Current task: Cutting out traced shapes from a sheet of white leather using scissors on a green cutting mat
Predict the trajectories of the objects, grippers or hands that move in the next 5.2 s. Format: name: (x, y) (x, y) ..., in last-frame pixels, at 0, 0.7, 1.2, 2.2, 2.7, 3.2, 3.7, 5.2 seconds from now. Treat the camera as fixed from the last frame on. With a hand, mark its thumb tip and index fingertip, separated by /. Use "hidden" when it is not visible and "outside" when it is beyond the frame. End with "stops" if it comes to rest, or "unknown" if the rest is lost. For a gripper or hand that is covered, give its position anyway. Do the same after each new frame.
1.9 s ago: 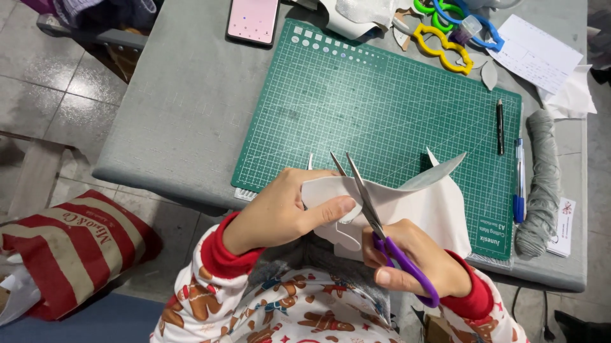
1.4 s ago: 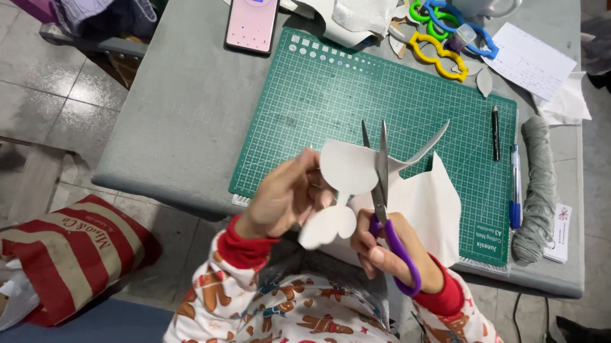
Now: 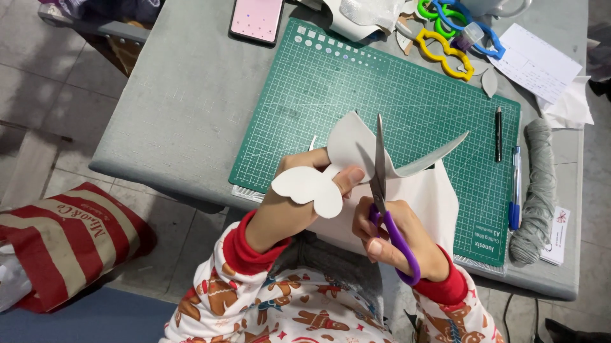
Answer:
purple-handled scissors: (379, 198) (381, 200) (386, 201) (389, 199) (390, 193) (390, 192) (378, 194) (328, 213)
white leather sheet: (396, 192) (398, 193) (399, 190) (371, 203) (368, 206) (367, 206) (362, 209) (379, 206)
left hand: (364, 171)/(349, 192) (364, 171)/(355, 189) (365, 175)/(351, 194) (366, 185)/(342, 199) (363, 186)/(328, 197) (363, 185)/(315, 197) (334, 174)/(325, 184) (319, 185)/(339, 181)
right hand: (365, 247)/(371, 243) (368, 246)/(378, 239) (376, 247)/(383, 240) (381, 249)/(400, 229) (385, 242)/(410, 223) (385, 238)/(414, 221) (376, 241)/(403, 227) (320, 244)/(309, 246)

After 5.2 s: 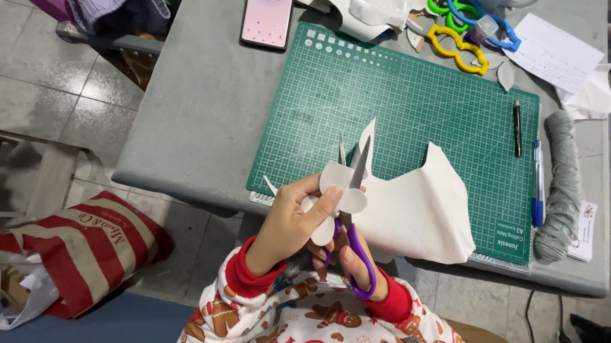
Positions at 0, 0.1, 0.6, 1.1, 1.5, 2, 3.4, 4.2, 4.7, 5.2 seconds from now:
purple-handled scissors: (347, 217) (347, 217) (353, 213) (356, 212) (363, 212) (366, 211) (363, 201) (368, 199) (372, 197) (371, 188)
white leather sheet: (401, 210) (401, 209) (403, 209) (403, 208) (402, 203) (401, 197) (399, 204) (398, 202) (390, 192) (361, 199)
left hand: (339, 191)/(358, 186) (338, 189)/(358, 186) (339, 177)/(345, 187) (337, 177)/(325, 200) (341, 181)/(335, 202) (340, 187)/(341, 206) (352, 178)/(346, 197) (344, 175)/(339, 197) (345, 171)/(335, 193) (337, 165)/(314, 181)
right hand: (342, 249)/(330, 250) (343, 250)/(332, 251) (344, 246)/(338, 243) (348, 248)/(350, 246) (356, 255)/(367, 251) (358, 260)/(373, 250) (363, 249)/(344, 241) (358, 243)/(362, 242) (362, 237)/(378, 235) (365, 231)/(378, 226)

